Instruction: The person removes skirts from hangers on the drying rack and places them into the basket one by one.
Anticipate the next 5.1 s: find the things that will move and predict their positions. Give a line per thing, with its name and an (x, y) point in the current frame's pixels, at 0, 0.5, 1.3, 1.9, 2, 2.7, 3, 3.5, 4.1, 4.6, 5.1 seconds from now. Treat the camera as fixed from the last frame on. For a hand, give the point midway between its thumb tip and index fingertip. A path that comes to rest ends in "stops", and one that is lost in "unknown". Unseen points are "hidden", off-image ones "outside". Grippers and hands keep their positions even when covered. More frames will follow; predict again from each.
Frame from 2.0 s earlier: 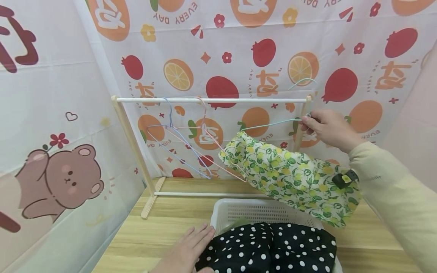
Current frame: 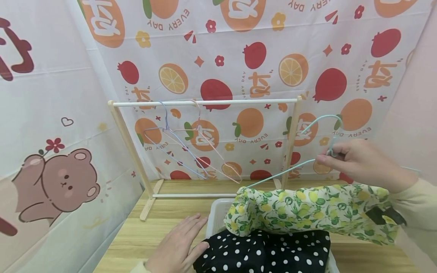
light teal wire hanger: (326, 163) (297, 159) (264, 152) (252, 152) (252, 153) (272, 170) (281, 174) (294, 177) (303, 183) (306, 187) (310, 187)
lemon print skirt: (309, 210) (276, 207) (239, 202) (226, 198) (226, 198) (232, 210) (238, 209) (251, 211) (255, 211) (258, 214) (260, 214)
left hand: (196, 231) (189, 215) (163, 201) (152, 193) (152, 192) (164, 193) (173, 193) (190, 193) (210, 200) (221, 208) (230, 218)
right hand: (321, 166) (289, 161) (248, 151) (236, 150) (236, 152) (257, 169) (267, 173) (281, 176) (292, 182) (295, 187) (300, 187)

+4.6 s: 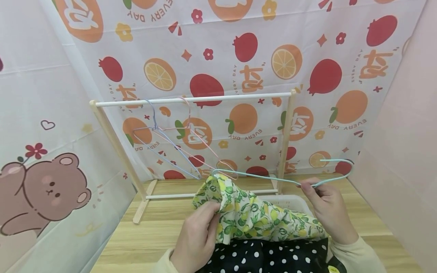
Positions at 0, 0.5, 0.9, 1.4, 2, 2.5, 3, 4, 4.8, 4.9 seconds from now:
light teal wire hanger: (302, 187) (306, 186) (310, 185) (311, 184) (316, 179) (314, 179) (309, 184) (292, 202) (289, 199) (289, 199)
lemon print skirt: (251, 217) (254, 217) (258, 215) (261, 215) (259, 199) (260, 202) (260, 208) (258, 221) stops
left hand: (212, 213) (222, 224) (217, 230) (212, 232) (201, 211) (211, 213) (209, 215) (213, 209) (222, 231) (222, 233)
right hand: (290, 187) (295, 186) (299, 185) (300, 184) (306, 177) (305, 179) (298, 184) (280, 203) stops

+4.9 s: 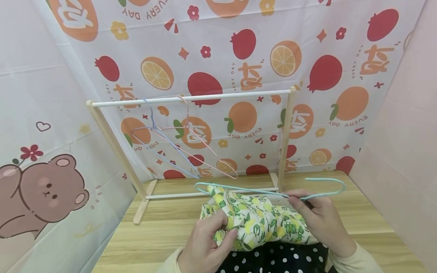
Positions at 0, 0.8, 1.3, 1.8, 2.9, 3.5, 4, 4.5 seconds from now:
light teal wire hanger: (290, 198) (304, 183) (303, 185) (287, 190) (271, 192) (282, 182) (306, 173) (299, 178)
lemon print skirt: (256, 221) (264, 214) (265, 214) (264, 221) (255, 226) (255, 224) (255, 225) (254, 230)
left hand: (220, 234) (212, 213) (215, 210) (230, 228) (220, 222) (208, 227) (203, 228) (196, 209)
right hand: (278, 199) (292, 184) (290, 186) (276, 191) (259, 195) (273, 185) (295, 172) (287, 179)

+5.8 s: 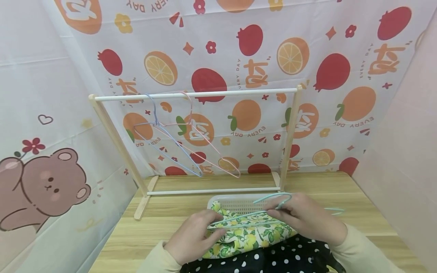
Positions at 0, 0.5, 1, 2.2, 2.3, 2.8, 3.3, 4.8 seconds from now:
light teal wire hanger: (272, 214) (260, 209) (250, 200) (292, 179) (292, 174) (290, 150) (267, 135) (235, 131)
left hand: (215, 226) (199, 225) (194, 218) (207, 252) stops
right hand: (254, 213) (255, 212) (298, 212) (348, 203) (349, 200) (339, 180) (311, 161) (278, 154)

